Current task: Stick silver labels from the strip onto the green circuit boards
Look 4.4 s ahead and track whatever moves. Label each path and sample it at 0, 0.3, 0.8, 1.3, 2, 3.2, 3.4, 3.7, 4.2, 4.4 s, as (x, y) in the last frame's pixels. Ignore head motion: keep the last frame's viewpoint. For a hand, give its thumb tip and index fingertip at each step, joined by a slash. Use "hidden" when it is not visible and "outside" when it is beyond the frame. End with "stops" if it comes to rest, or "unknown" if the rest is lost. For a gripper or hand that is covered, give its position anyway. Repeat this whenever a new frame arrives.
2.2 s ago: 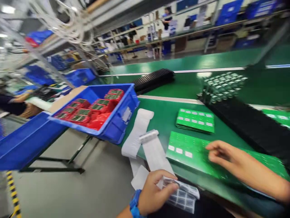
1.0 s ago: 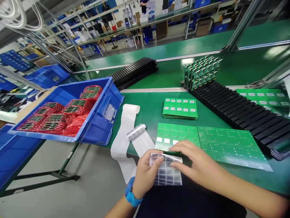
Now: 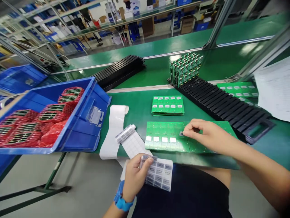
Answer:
strip of silver labels: (158, 172) (166, 174) (166, 173) (168, 167) (173, 171) (168, 166) (169, 166) (168, 165) (165, 170) (167, 168)
left hand: (151, 158)/(153, 162) (163, 163)/(166, 163) (160, 162)/(164, 161) (160, 155)/(163, 153) (163, 157)/(159, 165) (168, 158)/(160, 148) (167, 157)/(161, 154) (165, 156)/(162, 154) (161, 156)/(160, 158) (162, 155)/(161, 157)
right hand: (182, 135)/(185, 139) (185, 138)/(189, 143) (192, 134)/(193, 129) (194, 137)/(189, 132) (173, 153)/(174, 156) (217, 137)/(211, 132) (215, 138)/(211, 134) (207, 144)/(205, 140) (171, 159)/(166, 155) (172, 160)/(171, 155)

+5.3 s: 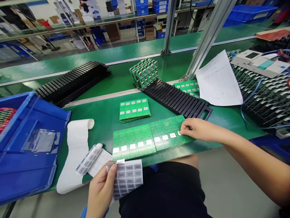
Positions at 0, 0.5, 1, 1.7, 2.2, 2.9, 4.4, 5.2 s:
strip of silver labels: (127, 177) (127, 174) (126, 175) (114, 188) (115, 188) (116, 185) (109, 179) (109, 177)
left hand: (115, 166)/(116, 165) (116, 165)/(118, 155) (115, 162)/(118, 162) (106, 175)/(107, 181) (110, 174)/(109, 180) (106, 172)/(110, 176) (101, 166)/(103, 171) (100, 167)/(101, 170)
right hand: (181, 132)/(184, 134) (188, 129)/(182, 123) (183, 132)/(180, 126) (108, 140)/(118, 140) (114, 133)/(115, 128) (119, 136)/(114, 134) (117, 160)/(113, 162) (122, 159)/(114, 159)

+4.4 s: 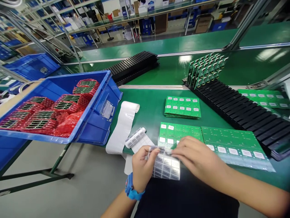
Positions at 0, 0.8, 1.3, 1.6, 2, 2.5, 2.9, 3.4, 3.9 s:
strip of silver labels: (165, 165) (167, 163) (176, 174) (177, 172) (175, 166) (175, 165) (179, 172) (184, 172) (183, 172)
left hand: (155, 149)/(154, 153) (156, 149)/(155, 152) (175, 160)/(173, 162) (174, 158)/(173, 162) (168, 151)/(169, 151) (165, 149)/(169, 149) (167, 153)/(165, 164) (176, 156)/(173, 165) (176, 156)/(172, 165)
right hand: (179, 152)/(173, 152) (184, 153)/(178, 150) (180, 125)/(176, 116) (182, 126)/(177, 119) (190, 126)/(192, 130) (188, 130)/(188, 123) (186, 135)/(187, 138) (197, 130)/(199, 132) (210, 127)/(204, 121)

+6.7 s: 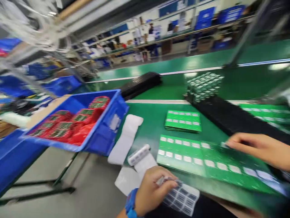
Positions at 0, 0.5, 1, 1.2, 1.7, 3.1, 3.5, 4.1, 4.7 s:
strip of silver labels: (180, 196) (186, 191) (185, 189) (181, 187) (179, 183) (175, 182) (175, 182) (174, 181) (145, 177)
green circuit board panel: (240, 168) (240, 168) (240, 168) (240, 168) (240, 168) (240, 168) (240, 168) (240, 168) (204, 156)
left hand: (177, 184)/(176, 184) (177, 181)/(182, 183) (176, 179)/(180, 180) (174, 175)/(173, 175) (174, 167)/(173, 167) (168, 166)/(169, 166) (168, 167)/(168, 166) (165, 166)/(169, 165) (126, 168)/(128, 162)

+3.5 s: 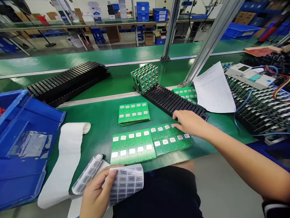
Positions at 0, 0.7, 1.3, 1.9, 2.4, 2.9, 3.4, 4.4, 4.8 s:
strip of silver labels: (126, 182) (124, 183) (90, 200) outside outside outside outside outside outside
green circuit board panel: (171, 137) (171, 137) (148, 140) (126, 141) (128, 113) (132, 112) stops
left hand: (115, 172)/(119, 168) (111, 173)/(118, 168) (50, 212)/(60, 197) outside outside unknown

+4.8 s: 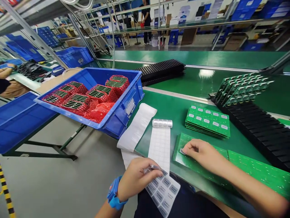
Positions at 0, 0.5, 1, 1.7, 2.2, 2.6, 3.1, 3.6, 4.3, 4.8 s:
strip of silver labels: (162, 190) (161, 187) (171, 181) (186, 189) (186, 187) (186, 185) (186, 183) (193, 184) (201, 192) (208, 195)
left hand: (160, 173)/(160, 173) (159, 170)/(160, 170) (162, 164)/(167, 163) (174, 163)/(170, 174) unknown
right hand: (183, 149)/(186, 155) (183, 151)/(185, 153) (193, 152)/(190, 148) (183, 163)/(184, 166) (204, 158)/(207, 165) (213, 158)/(214, 153) (217, 164)/(213, 159) (203, 177)/(202, 173) (237, 171)/(235, 176) (231, 170)/(231, 175)

